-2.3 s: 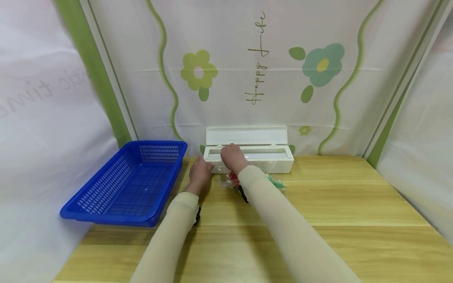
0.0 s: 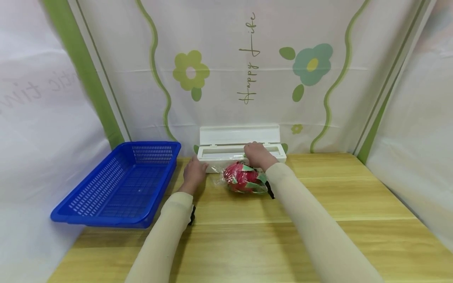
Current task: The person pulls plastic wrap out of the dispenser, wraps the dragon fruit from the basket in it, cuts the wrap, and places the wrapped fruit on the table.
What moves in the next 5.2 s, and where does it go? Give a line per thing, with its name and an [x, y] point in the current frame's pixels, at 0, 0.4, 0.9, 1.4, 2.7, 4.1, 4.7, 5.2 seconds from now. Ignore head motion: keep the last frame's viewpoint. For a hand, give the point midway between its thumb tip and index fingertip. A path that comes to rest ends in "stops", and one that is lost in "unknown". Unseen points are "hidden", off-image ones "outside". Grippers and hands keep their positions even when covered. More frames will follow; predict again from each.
right hand: [250, 159] [260, 158] [267, 158] [269, 157] [281, 158] stops

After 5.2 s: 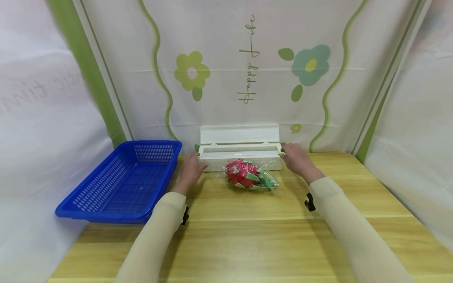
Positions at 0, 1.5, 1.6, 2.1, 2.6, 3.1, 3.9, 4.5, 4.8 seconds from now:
left hand: [203, 159] [213, 165] [213, 165] [213, 167] [213, 168] [212, 166] [232, 161] stops
right hand: [283, 154] [274, 157] [274, 158] [273, 160] [275, 166] [275, 169] [258, 172] [253, 178] [253, 178]

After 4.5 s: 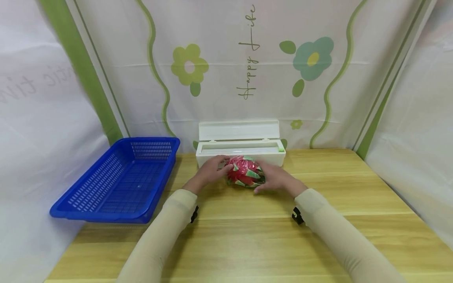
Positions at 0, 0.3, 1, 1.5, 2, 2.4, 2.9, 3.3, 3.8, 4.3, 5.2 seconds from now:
dragon fruit in clear plastic wrap: [246, 171] [245, 172] [247, 175] [248, 179] [247, 184] [247, 190] [246, 191] [246, 189] stops
left hand: [232, 162] [231, 162] [228, 169] [227, 176] [223, 183] [216, 182] [218, 183] [222, 182] [226, 186] [221, 186] [220, 182]
right hand: [253, 175] [254, 175] [256, 179] [257, 184] [258, 189] [259, 194] [258, 193] [257, 192] [258, 191] [258, 189] [260, 180]

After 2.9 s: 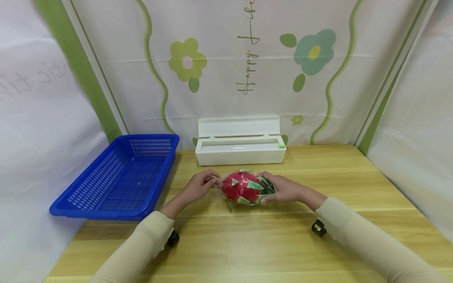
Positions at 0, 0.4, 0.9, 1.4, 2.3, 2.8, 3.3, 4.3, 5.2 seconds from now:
left hand: [218, 181] [221, 179] [226, 184] [221, 184] [220, 180] [221, 183] [222, 188] [219, 190] [218, 189]
right hand: [258, 191] [257, 189] [258, 189] [258, 186] [260, 177] [261, 177] [267, 187] [270, 182] [270, 182]

